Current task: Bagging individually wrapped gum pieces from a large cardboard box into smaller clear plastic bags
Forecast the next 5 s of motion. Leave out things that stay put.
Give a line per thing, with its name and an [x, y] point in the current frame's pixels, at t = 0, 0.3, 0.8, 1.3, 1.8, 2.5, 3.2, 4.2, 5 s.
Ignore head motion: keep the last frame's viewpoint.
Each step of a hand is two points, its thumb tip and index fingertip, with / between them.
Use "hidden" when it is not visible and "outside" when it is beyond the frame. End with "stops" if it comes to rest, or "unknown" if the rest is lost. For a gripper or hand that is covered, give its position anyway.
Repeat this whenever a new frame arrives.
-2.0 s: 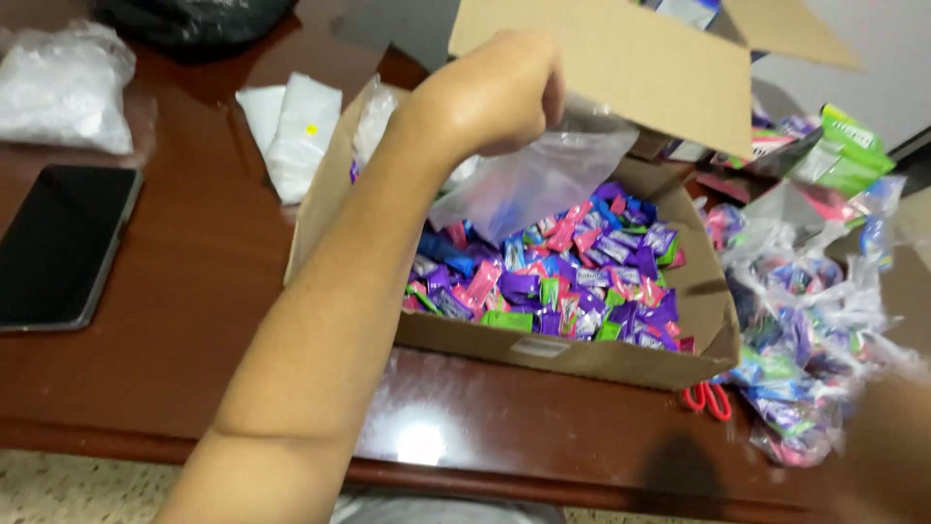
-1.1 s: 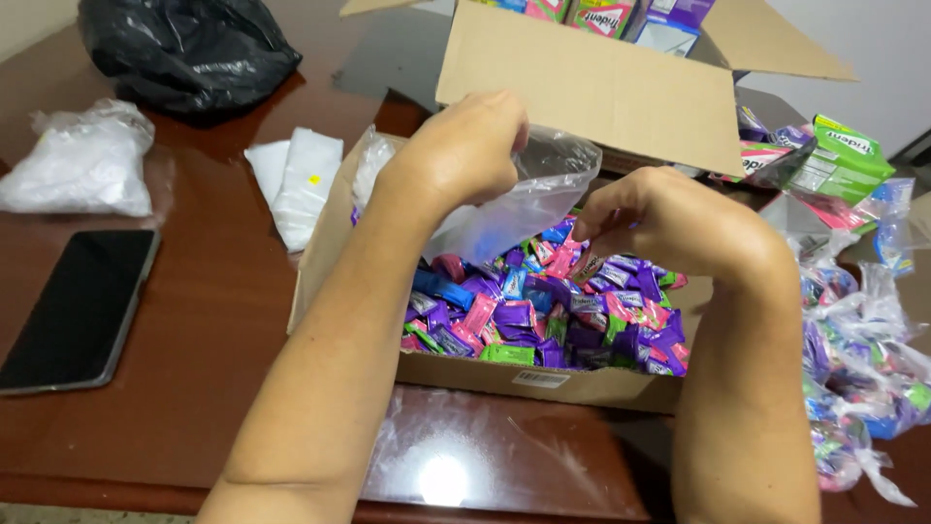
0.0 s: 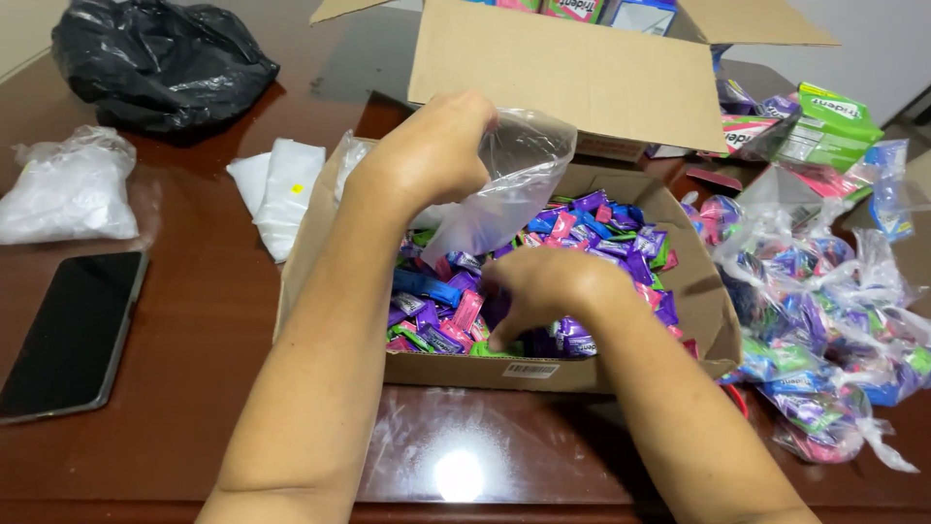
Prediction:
clear plastic bag: [502, 186] [494, 185] [527, 211] [532, 212] [518, 203] [501, 192] [504, 187] [545, 214] [538, 207]
purple wrapped gum pieces: hidden [503, 273] [581, 123] [578, 129] hidden hidden hidden hidden hidden
left hand: [441, 168]/[462, 162] [437, 165]/[464, 158] [509, 202]/[528, 172] [529, 197]/[542, 155] [511, 192]/[523, 132] [475, 184]/[497, 130] [459, 179]/[488, 127] [523, 199]/[546, 155] [527, 198]/[533, 159]
right hand: [499, 351]/[490, 290] [511, 296]/[515, 291] [572, 150]/[557, 114] [563, 133]/[558, 135] [560, 139]/[577, 153] [552, 245]/[532, 243] [497, 332]/[488, 272] [584, 117]/[618, 94] [575, 108]/[566, 95]

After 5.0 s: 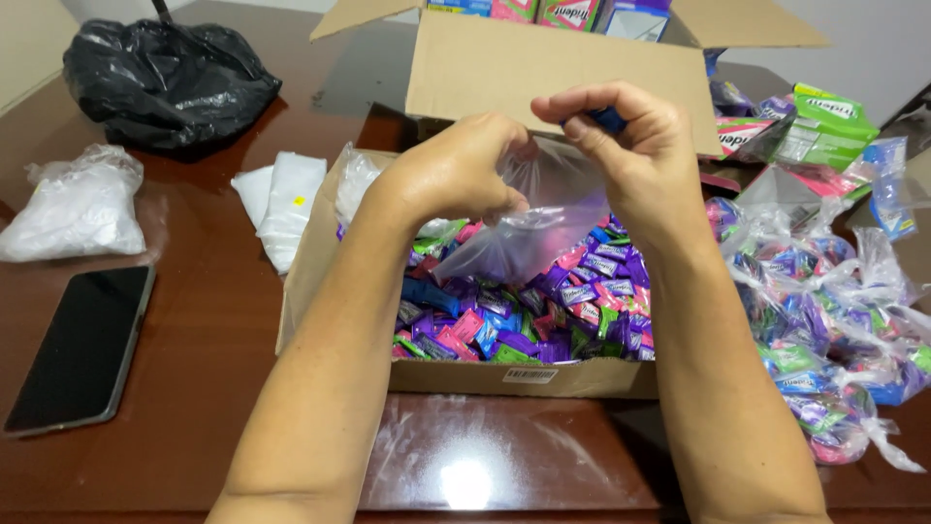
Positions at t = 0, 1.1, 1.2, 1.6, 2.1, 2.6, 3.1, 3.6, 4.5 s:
clear plastic bag: [531, 215] [511, 214] [511, 216] [509, 202] [508, 217] [501, 199] [496, 200] [524, 217] [501, 196]
blue wrapped gum piece: hidden hidden hidden hidden hidden hidden [542, 217] [548, 162] hidden
left hand: [520, 207]/[526, 168] [491, 203]/[509, 172] [497, 204]/[511, 188] [483, 195]/[496, 142] [474, 202]/[484, 183] [469, 194]/[488, 151] [467, 191]/[491, 148] [500, 223]/[523, 194] [475, 196]/[489, 147]
right hand: [561, 120]/[552, 107] [548, 183]/[543, 175] [527, 174]/[531, 149] [491, 341]/[489, 329] [567, 176]/[559, 163] [492, 362]/[487, 303] [536, 246]/[532, 233] [549, 138]/[535, 147] [505, 309]/[486, 307]

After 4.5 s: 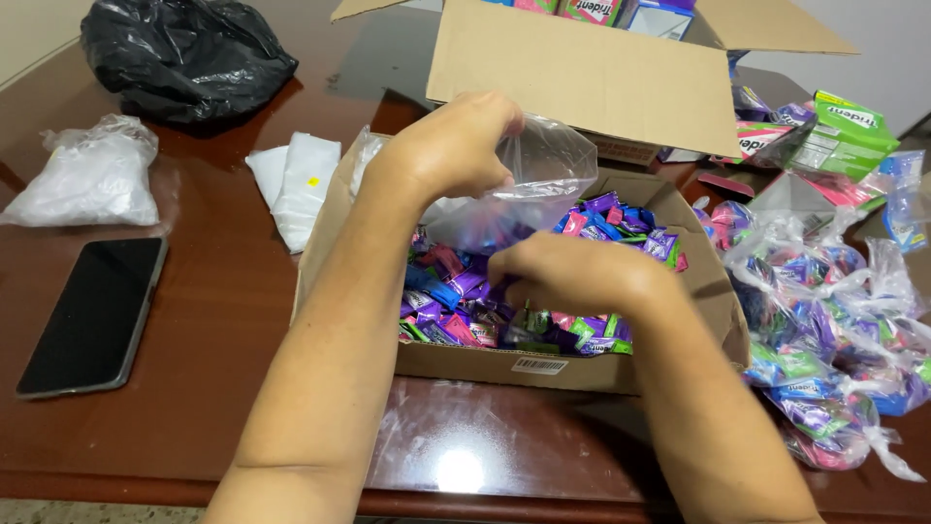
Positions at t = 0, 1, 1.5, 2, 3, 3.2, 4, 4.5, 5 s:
clear plastic bag: [521, 186] [519, 198] [522, 181] [523, 181] [512, 191] [559, 209] [571, 190] [577, 187] [642, 152]
left hand: [495, 185]/[512, 136] [505, 180]/[530, 163] [485, 159]/[518, 128] [489, 161]/[516, 125] [483, 132]/[535, 145] [483, 134]/[535, 147] [533, 133]/[568, 127] [622, 212]/[644, 138] [650, 222]/[624, 228]
right hand: [519, 298]/[500, 296] [554, 195]/[544, 192] [517, 324]/[505, 326] [482, 328]/[468, 327] [589, 214]/[569, 209] [604, 156]/[605, 151] [597, 159]/[621, 88] [620, 136]/[611, 146] [746, 45]/[712, 91]

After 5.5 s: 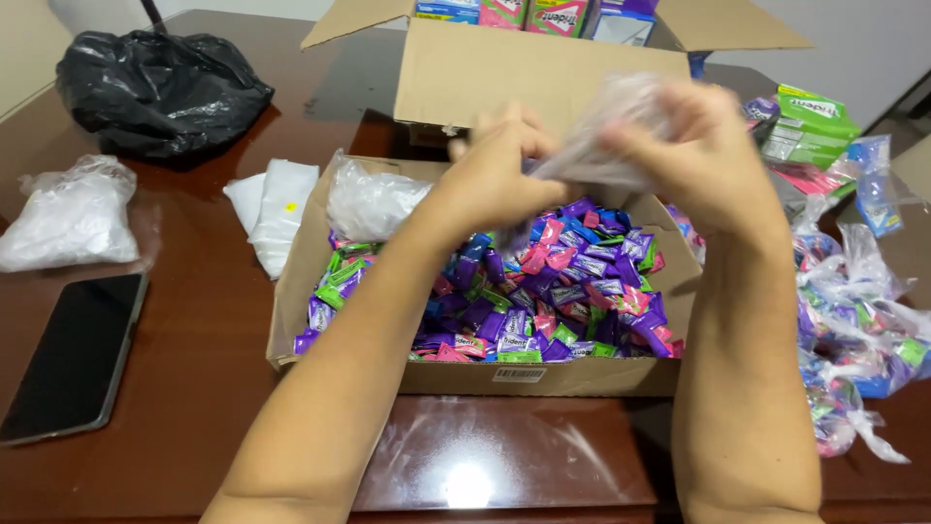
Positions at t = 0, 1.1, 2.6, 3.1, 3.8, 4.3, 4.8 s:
clear plastic bag: [582, 157] [536, 143] [559, 181] [560, 178] [545, 164] [557, 194] [661, 201]
left hand: [567, 193]/[570, 195] [551, 156]/[541, 142] [541, 140]/[567, 130] [550, 142]/[536, 148] [555, 119]/[518, 117] [579, 109]/[565, 160] [620, 184]/[631, 202]
right hand: [602, 133]/[606, 120] [569, 207]/[555, 213] [554, 141]/[591, 124] [569, 144]/[589, 122] [562, 134]/[551, 125] [575, 123]/[569, 129] [662, 122]/[658, 134]

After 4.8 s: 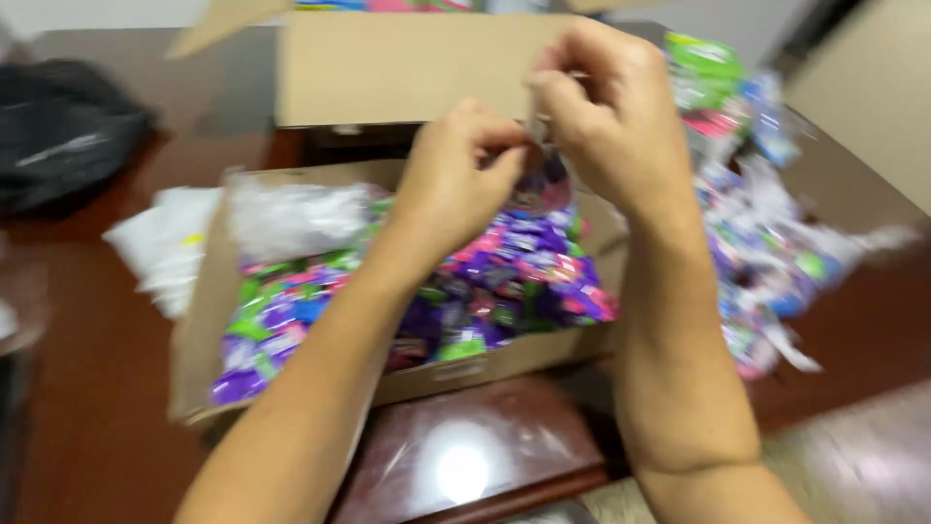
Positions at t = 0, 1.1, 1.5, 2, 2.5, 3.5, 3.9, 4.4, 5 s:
clear plastic bag: [543, 172] [711, 262] [733, 246] stops
clear plastic bag: hidden hidden hidden [352, 217] [385, 190] [416, 181] [437, 160] [476, 122] [454, 210]
left hand: [520, 156]/[536, 172] [707, 254]/[707, 238] [426, 225]/[420, 220] [345, 186]/[348, 188] [359, 209]/[363, 192] [420, 115]/[417, 121] [414, 140]/[401, 132] [381, 140]/[364, 100] [440, 112]/[414, 141]
right hand: [544, 85]/[543, 98] [680, 175]/[667, 160] [447, 203]/[441, 204] [394, 198]/[386, 184] [416, 170]/[409, 178] [438, 123]/[441, 66] [456, 99]/[488, 56] [557, 35]/outside [413, 145]/[447, 100]

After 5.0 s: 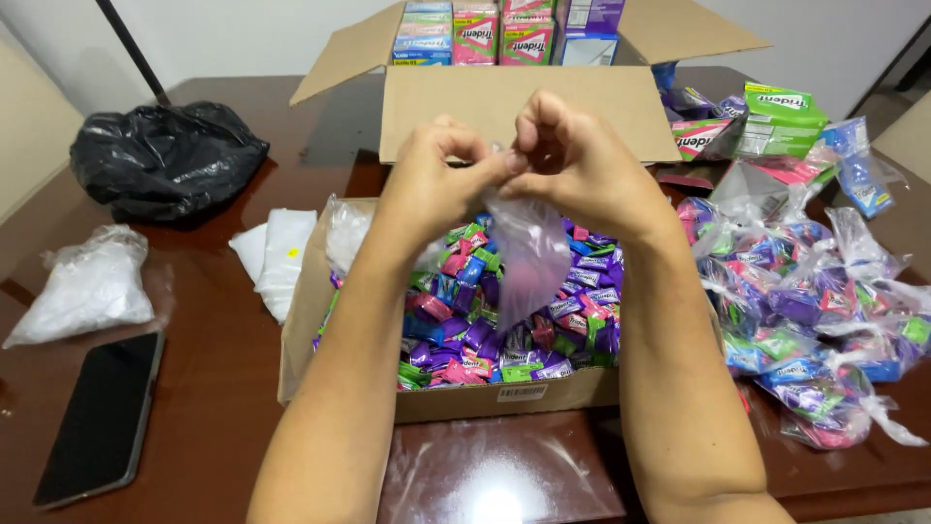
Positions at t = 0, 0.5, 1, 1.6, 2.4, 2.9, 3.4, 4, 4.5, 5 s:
clear plastic bag: [527, 247] [476, 206] [474, 210] [512, 247] [484, 213] [501, 242] [490, 226] [505, 242] [484, 223] [484, 221]
purple wrapped gum piece: hidden hidden hidden [520, 183] [476, 259] [484, 270] [475, 265] hidden hidden hidden
left hand: [522, 163]/[497, 186] [428, 188]/[466, 193] [420, 182]/[452, 184] [492, 208]/[518, 183] [433, 199]/[460, 158] [460, 224]/[515, 173] [436, 220]/[477, 178] [461, 232]/[510, 209] [437, 222]/[472, 167] [432, 223]/[471, 168]
right hand: [496, 190]/[530, 154] [551, 272]/[588, 250] [555, 284]/[547, 283] [528, 187]/[519, 169] [540, 291]/[534, 302] [519, 206]/[508, 169] [571, 309]/[559, 300] [547, 182]/[542, 174] [581, 228]/[567, 182] [587, 326]/[597, 318]

